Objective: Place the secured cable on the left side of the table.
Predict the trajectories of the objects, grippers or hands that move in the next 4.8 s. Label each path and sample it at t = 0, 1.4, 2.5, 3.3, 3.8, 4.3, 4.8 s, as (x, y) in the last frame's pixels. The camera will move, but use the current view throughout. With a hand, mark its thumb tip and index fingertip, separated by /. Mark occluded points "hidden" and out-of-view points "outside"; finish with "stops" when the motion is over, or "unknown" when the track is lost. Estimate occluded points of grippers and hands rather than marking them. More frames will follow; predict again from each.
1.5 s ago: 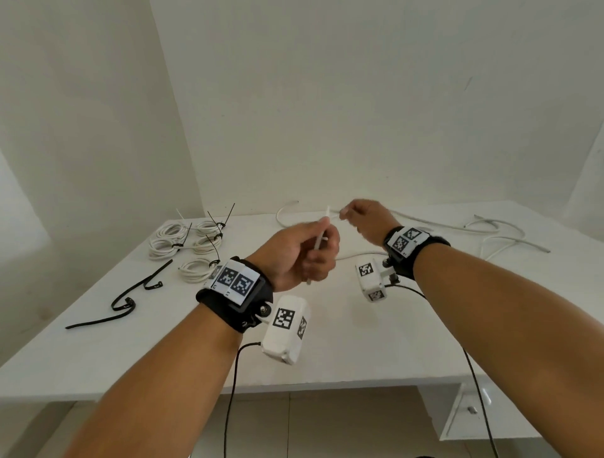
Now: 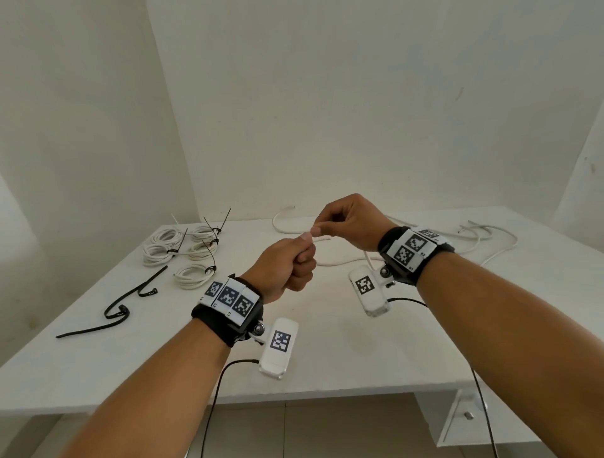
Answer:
white cable: (319, 239) (310, 247) (291, 227) (303, 247) (309, 221) (291, 237) (290, 216)
left hand: (306, 231)/(296, 258) (301, 243)/(297, 262) (290, 185)/(297, 206) (311, 213)/(305, 257) (305, 204)/(301, 238) (270, 167)/(287, 203) (299, 208)/(292, 238)
right hand: (310, 229)/(316, 231) (303, 252)/(307, 255) (298, 243)/(292, 256) (308, 242)/(309, 244) (317, 210)/(323, 228) (298, 249)/(288, 256) (302, 261)/(293, 268)

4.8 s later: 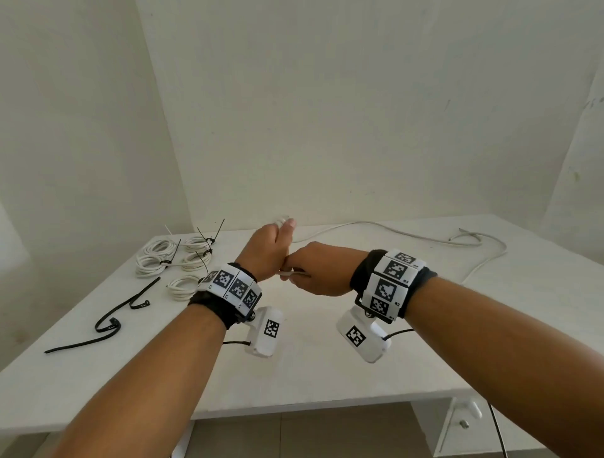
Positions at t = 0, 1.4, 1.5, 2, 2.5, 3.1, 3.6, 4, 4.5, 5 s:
white cable: (282, 227) (284, 250) (284, 248) (273, 260) (162, 282) (1, 342) (46, 330) (198, 278) (305, 261) (315, 266)
black zip tie: (140, 305) (140, 305) (140, 305) (140, 305) (133, 305) (128, 305) (139, 290) (229, 268) (326, 258) (323, 259)
left hand: (291, 219)/(284, 248) (285, 203)/(281, 255) (285, 200)/(277, 251) (277, 220)/(274, 238) (150, 256)/(142, 267) outside (29, 309)/(21, 325) (186, 254)/(180, 269) (300, 239)/(292, 249) (312, 243)/(305, 253)
right hand: (294, 271)/(285, 277) (303, 239)/(288, 237) (300, 238)/(287, 232) (284, 235)/(279, 251) (185, 279)/(183, 291) (136, 304)/(144, 295) (156, 290)/(156, 295) (250, 270)/(252, 280) (344, 257)/(340, 256) (332, 252)/(330, 251)

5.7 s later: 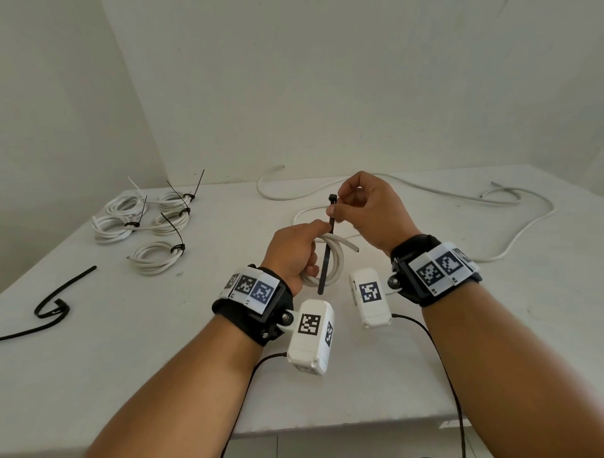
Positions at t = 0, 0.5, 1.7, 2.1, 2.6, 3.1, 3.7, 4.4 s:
white cable: (326, 259) (292, 233) (320, 253) (319, 251) (308, 246) (309, 241) (299, 231) (311, 238)
black zip tie: (327, 246) (286, 226) (320, 219) (322, 215) (306, 223) (318, 222) (307, 217) (321, 220)
left hand: (327, 225)/(317, 236) (280, 203)/(279, 220) (318, 219)/(320, 214) (321, 214)/(324, 214) (302, 214)/(305, 218) (315, 211)/(316, 215) (305, 206)/(305, 211) (316, 211)/(319, 219)
right hand: (329, 207)/(342, 198) (306, 259)/(301, 225) (323, 204)/(330, 206) (322, 201)/(328, 202) (312, 210)/(315, 219) (320, 208)/(321, 217) (312, 218)/(325, 213) (322, 209)/(341, 209)

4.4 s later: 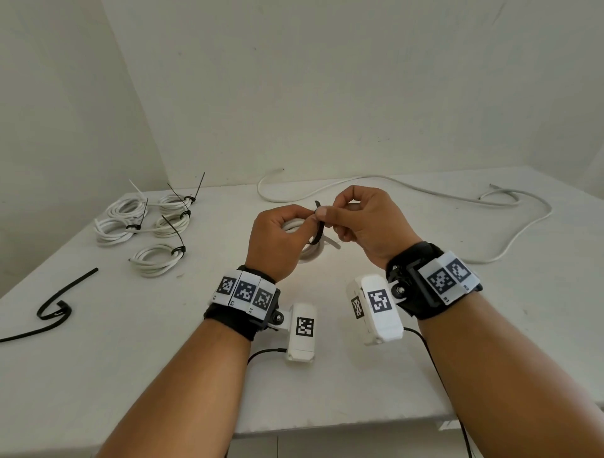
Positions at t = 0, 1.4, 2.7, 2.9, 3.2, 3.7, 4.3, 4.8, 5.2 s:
white cable: (310, 241) (326, 256) (323, 252) (302, 238) (180, 210) (76, 239) (118, 244) (106, 257) (99, 262)
black zip tie: (319, 223) (333, 213) (332, 208) (305, 198) (177, 169) (75, 214) (129, 230) (118, 242) (119, 244)
left hand: (315, 214)/(318, 222) (320, 217)/(324, 236) (332, 230)/(325, 234) (310, 211)/(313, 213) (177, 201)/(197, 176) (96, 248)/(92, 231) (127, 256)/(130, 234) (113, 263)/(115, 252) (115, 259)/(109, 247)
right hand: (320, 212)/(339, 212) (331, 194)/(327, 211) (327, 204)/(323, 220) (341, 191)/(321, 211) (266, 242)/(265, 247) (218, 297)/(249, 248) (221, 296)/(250, 247) (223, 296)/(250, 246) (222, 290)/(250, 246)

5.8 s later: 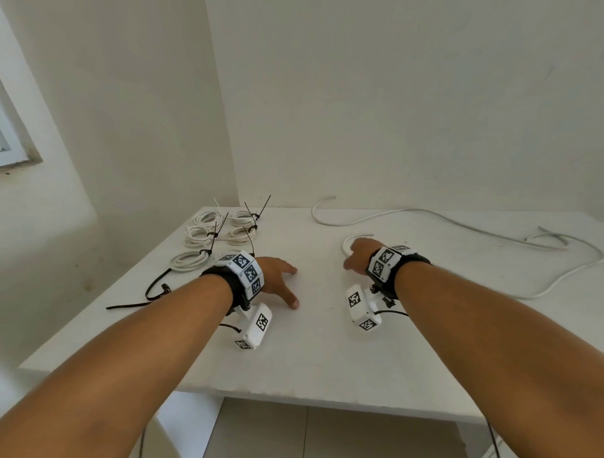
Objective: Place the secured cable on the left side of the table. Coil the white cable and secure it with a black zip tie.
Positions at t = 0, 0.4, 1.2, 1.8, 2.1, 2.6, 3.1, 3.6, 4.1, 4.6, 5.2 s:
white cable: (524, 297) (521, 301) (406, 246) (412, 277) (333, 250) (342, 242) (377, 218) (338, 255) (354, 244) (364, 224) (352, 215)
left hand: (298, 301)/(296, 265) (298, 304)/(294, 267) (345, 219)/(340, 240) (352, 176)/(359, 193) (328, 199)/(336, 217) (332, 246)/(326, 264) (379, 222)/(366, 252) (346, 192)/(347, 219) (348, 240)/(342, 263) (361, 210)/(350, 247) (354, 167)/(354, 202)
right hand: (346, 265)/(355, 254) (348, 276)/(351, 277) (363, 208)/(367, 217) (355, 225)/(354, 248) (338, 252)/(345, 264) (352, 234)/(349, 236) (382, 210)/(378, 224) (340, 260)/(337, 279) (355, 246)/(356, 246) (371, 210)/(370, 214) (348, 231)/(356, 264)

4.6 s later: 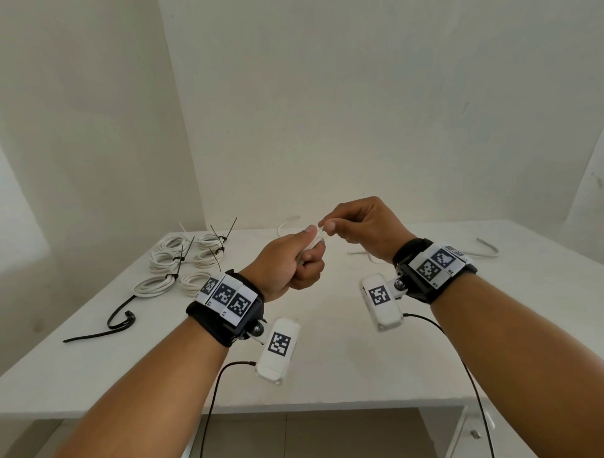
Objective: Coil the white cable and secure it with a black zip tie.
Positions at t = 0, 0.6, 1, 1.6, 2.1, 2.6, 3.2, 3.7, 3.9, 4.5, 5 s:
white cable: (316, 236) (305, 229) (300, 253) (316, 255) (295, 204) (292, 233) (304, 267) (309, 238) (305, 237) (311, 253) (311, 255)
left hand: (312, 224)/(304, 257) (303, 188)/(306, 217) (309, 225)/(303, 249) (320, 242)/(303, 271) (286, 181)/(295, 222) (300, 206)/(296, 241) (311, 231)/(314, 278) (322, 233)/(298, 258) (317, 230)/(293, 256) (306, 205)/(305, 246) (292, 217)/(304, 233)
right hand: (321, 224)/(321, 227) (304, 244)/(311, 272) (302, 276)/(309, 284) (323, 246)/(325, 243) (319, 229)/(310, 245) (294, 271)/(299, 280) (315, 253)/(314, 251) (323, 225)/(313, 223) (322, 233)/(310, 220) (320, 234)/(315, 222) (316, 239)/(302, 223)

